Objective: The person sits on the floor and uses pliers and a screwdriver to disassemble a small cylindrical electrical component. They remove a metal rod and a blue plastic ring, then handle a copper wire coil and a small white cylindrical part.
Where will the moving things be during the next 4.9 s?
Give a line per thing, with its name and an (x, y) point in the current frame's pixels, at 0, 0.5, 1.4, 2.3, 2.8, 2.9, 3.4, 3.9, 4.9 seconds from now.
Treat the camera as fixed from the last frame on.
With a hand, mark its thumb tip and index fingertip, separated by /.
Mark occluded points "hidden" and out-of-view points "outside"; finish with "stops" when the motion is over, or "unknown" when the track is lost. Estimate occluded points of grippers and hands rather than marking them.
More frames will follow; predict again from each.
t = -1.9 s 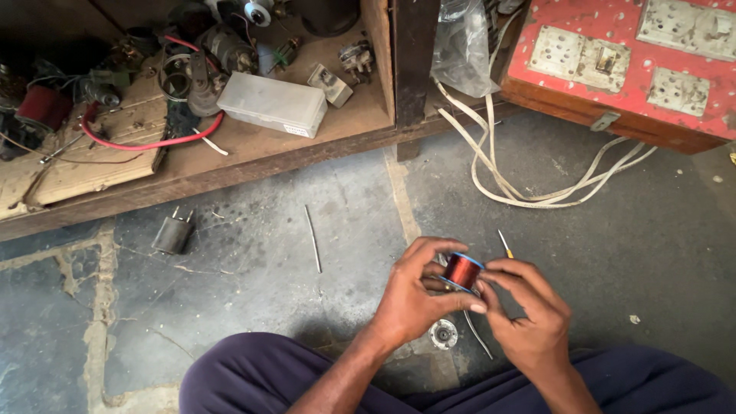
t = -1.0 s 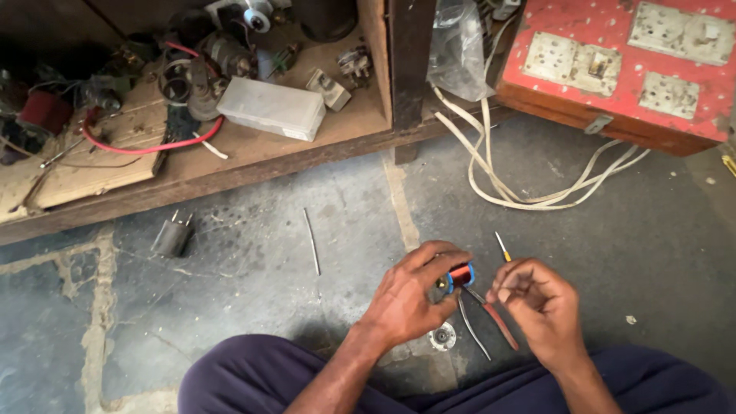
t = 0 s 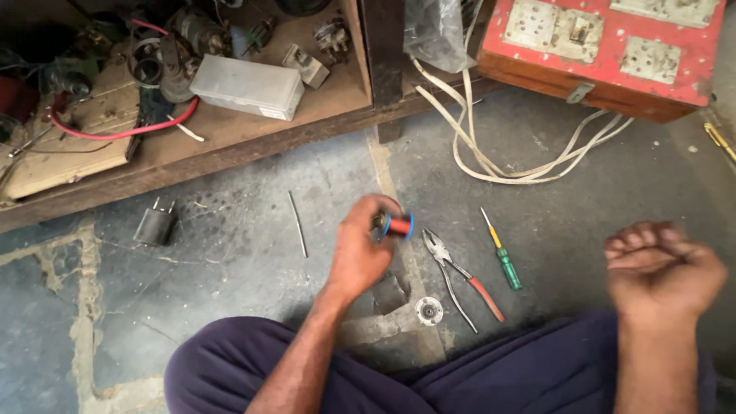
blue spool of copper wire: (397, 227) (388, 238) (369, 265) stops
left hand: (395, 238)/(394, 209) (386, 267)/(389, 235) (460, 268)/(460, 234) (449, 250)/(453, 238) (454, 256)/(456, 247) (444, 246)/(444, 237) (424, 233)/(428, 233) (433, 238)/(435, 233) (450, 274)/(458, 264)
right hand: (680, 240)/(672, 246) (712, 243)/(690, 240) (463, 287)/(445, 252) (485, 247)/(484, 234) (469, 249)/(463, 236) (464, 257)/(458, 239) (447, 262)/(442, 249) (463, 258)/(458, 246) (468, 262)/(467, 253)

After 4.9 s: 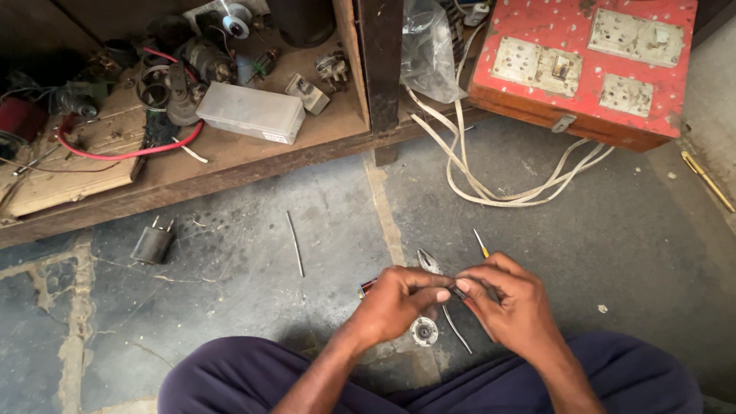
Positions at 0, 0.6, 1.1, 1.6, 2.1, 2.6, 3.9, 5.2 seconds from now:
left hand: (445, 296)/(452, 286) (438, 279)/(441, 272) (442, 275)/(453, 269) (431, 266)/(443, 264) (426, 258)/(433, 249) (446, 283)/(454, 280) (434, 276)/(433, 269) (431, 282)/(430, 276)
right hand: (462, 284)/(461, 276) (461, 276)/(462, 264) (452, 277)/(447, 259) (437, 289)/(451, 269) (423, 300)/(423, 287) (445, 291)/(441, 256) (449, 291)/(444, 278) (452, 293)/(448, 276)

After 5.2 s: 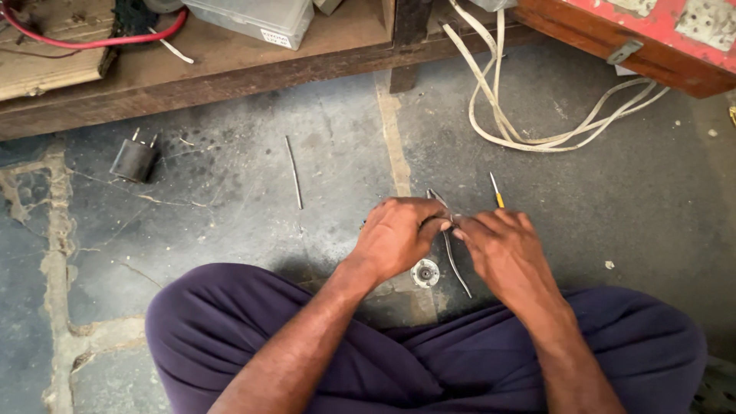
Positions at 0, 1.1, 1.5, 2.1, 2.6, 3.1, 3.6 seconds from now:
left hand: (443, 224)/(442, 218) (450, 232)/(446, 227) (444, 218)/(448, 210) (450, 257)/(459, 248) (444, 223)/(445, 203) (447, 262)/(451, 255) (431, 218)/(433, 215)
right hand: (463, 238)/(459, 219) (511, 192)/(492, 196) (464, 227)/(464, 222) (529, 195)/(515, 204) (462, 238)/(465, 234) (515, 196)/(493, 206) (462, 233)/(456, 244)

